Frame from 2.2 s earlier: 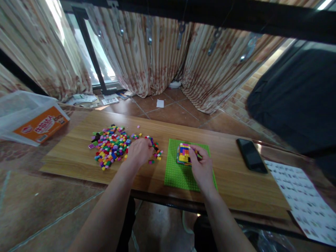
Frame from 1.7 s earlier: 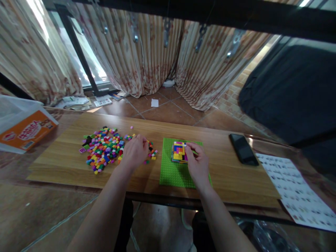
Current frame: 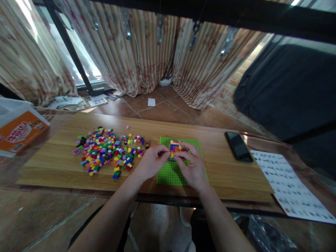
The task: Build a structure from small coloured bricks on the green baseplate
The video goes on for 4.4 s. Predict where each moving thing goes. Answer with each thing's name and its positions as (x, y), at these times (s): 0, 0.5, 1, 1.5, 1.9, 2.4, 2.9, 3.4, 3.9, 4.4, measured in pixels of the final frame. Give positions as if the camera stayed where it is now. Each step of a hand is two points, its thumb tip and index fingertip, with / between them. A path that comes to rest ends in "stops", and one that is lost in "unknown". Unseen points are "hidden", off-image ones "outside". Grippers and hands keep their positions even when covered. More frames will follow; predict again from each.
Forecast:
small yellow brick: (172, 155) (173, 154) (173, 153) (173, 151) (173, 152) (172, 157) (172, 162) (171, 156) (168, 150) (174, 154)
left hand: (170, 154)/(171, 159) (172, 155)/(171, 157) (172, 155)/(171, 158) (173, 153)/(172, 155) (173, 153)/(171, 154) (172, 151)/(171, 155) (171, 165)/(167, 162) (167, 161)/(168, 162) (170, 152)/(170, 147) (173, 154)/(174, 148)
right hand: (176, 156)/(173, 156) (176, 156)/(172, 158) (176, 153)/(176, 148) (176, 152)/(178, 146) (175, 152)/(177, 148) (184, 148)/(181, 145) (187, 147)/(184, 146) (187, 147)/(184, 146) (182, 152)/(178, 146) (179, 155)/(174, 153)

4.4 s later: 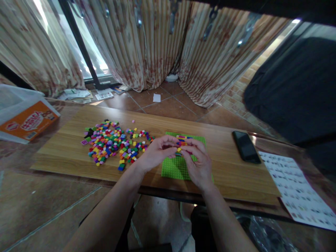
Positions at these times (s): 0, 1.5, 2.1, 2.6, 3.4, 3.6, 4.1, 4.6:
small yellow brick: (179, 150) (183, 144) (179, 150) hidden hidden hidden hidden hidden
left hand: (179, 150)/(179, 144) (178, 149)/(177, 150) (179, 148)/(178, 149) (180, 148)/(177, 148) (170, 144)/(171, 147) (144, 136)/(149, 135) (135, 139)/(140, 135) (132, 128)/(130, 126)
right hand: (184, 151)/(179, 149) (183, 149)/(181, 149) (184, 146)/(191, 137) (181, 147)/(191, 137) (185, 146)/(190, 137) (186, 145)/(192, 138) (185, 145)/(186, 138) (191, 143)/(188, 140)

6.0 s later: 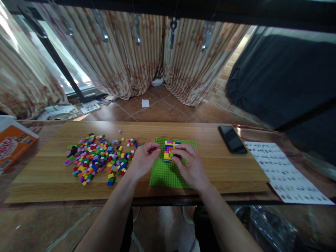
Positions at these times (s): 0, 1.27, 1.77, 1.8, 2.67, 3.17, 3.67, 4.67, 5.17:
square yellow brick: hidden hidden hidden hidden hidden hidden hidden (160, 149) (172, 153)
left hand: (161, 150)/(161, 148) (169, 155)/(167, 150) (169, 155)/(166, 151) (169, 155)/(166, 151) (101, 148)/(105, 143) (117, 150)/(120, 146) (119, 149)/(121, 148) (161, 151)/(161, 149) (172, 154)/(171, 150)
right hand: (175, 156)/(170, 154) (172, 157)/(170, 152) (171, 159)/(171, 147) (171, 159)/(172, 146) (176, 155)/(174, 143) (175, 155)/(174, 142) (176, 155)/(174, 143) (171, 158)/(169, 148) (173, 156)/(170, 151)

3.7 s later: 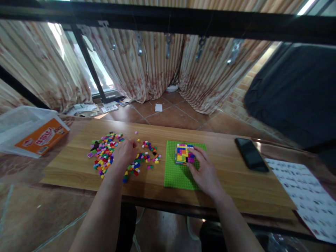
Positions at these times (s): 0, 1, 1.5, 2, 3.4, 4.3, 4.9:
square yellow brick: hidden (176, 154) (187, 159) (187, 158) (186, 156) (184, 158) (184, 158)
left hand: (134, 148)/(136, 148) (176, 156)/(176, 154) (188, 160)/(186, 156) (178, 153)/(176, 153) (184, 156)/(178, 150) (157, 145)/(157, 145) (131, 149)/(136, 147)
right hand: (189, 162)/(188, 149) (185, 164)/(184, 154) (188, 162)/(185, 157) (188, 161)/(184, 157) (189, 161)/(185, 155) (195, 157)/(192, 154) (193, 158)/(190, 156)

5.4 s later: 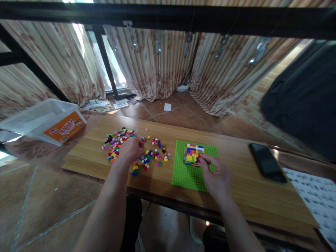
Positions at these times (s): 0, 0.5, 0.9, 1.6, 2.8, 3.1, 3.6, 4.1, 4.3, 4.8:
small lime green brick: hidden hidden (188, 160) (202, 158) (194, 155) stops
left hand: (141, 151)/(144, 149) (151, 144)/(152, 147) (188, 158)/(188, 161) (190, 152)/(188, 155) (189, 153)/(188, 156) (189, 154)/(189, 156) (188, 152)/(188, 155) (142, 139)/(144, 139) (134, 142)/(136, 139) (139, 145)/(142, 142)
right hand: (201, 159)/(199, 157) (202, 159)/(199, 156) (196, 165)/(193, 159) (206, 160)/(202, 158) (200, 157)/(199, 155) (199, 155)/(201, 154) (203, 154)/(204, 154) (206, 154)/(205, 156) stops

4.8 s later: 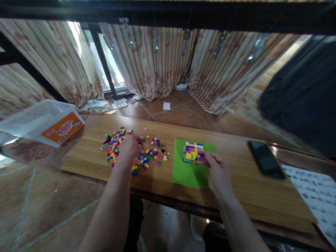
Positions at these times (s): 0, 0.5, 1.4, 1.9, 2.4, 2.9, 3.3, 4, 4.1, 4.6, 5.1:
small black brick: hidden (160, 138) (199, 158) (198, 157) (198, 157) (197, 157) (197, 156) (197, 156) (197, 156) (197, 156) hidden
left hand: (138, 145)/(141, 142) (160, 140)/(162, 139) (197, 159)/(201, 158) (185, 153)/(186, 149) (186, 153)/(187, 150) (187, 154)/(187, 151) (187, 153)/(187, 151) (148, 139)/(148, 137) (140, 140)/(140, 136) (139, 142)/(140, 139) (190, 156)/(197, 148)
right hand: (205, 153)/(204, 154) (210, 151)/(207, 153) (202, 159)/(200, 157) (201, 159)/(198, 159) (203, 157)/(200, 157) (201, 157)/(200, 157) (199, 155)/(199, 158) (204, 156)/(200, 159) (204, 156)/(201, 159) (204, 155)/(201, 159) (204, 155)/(201, 154)

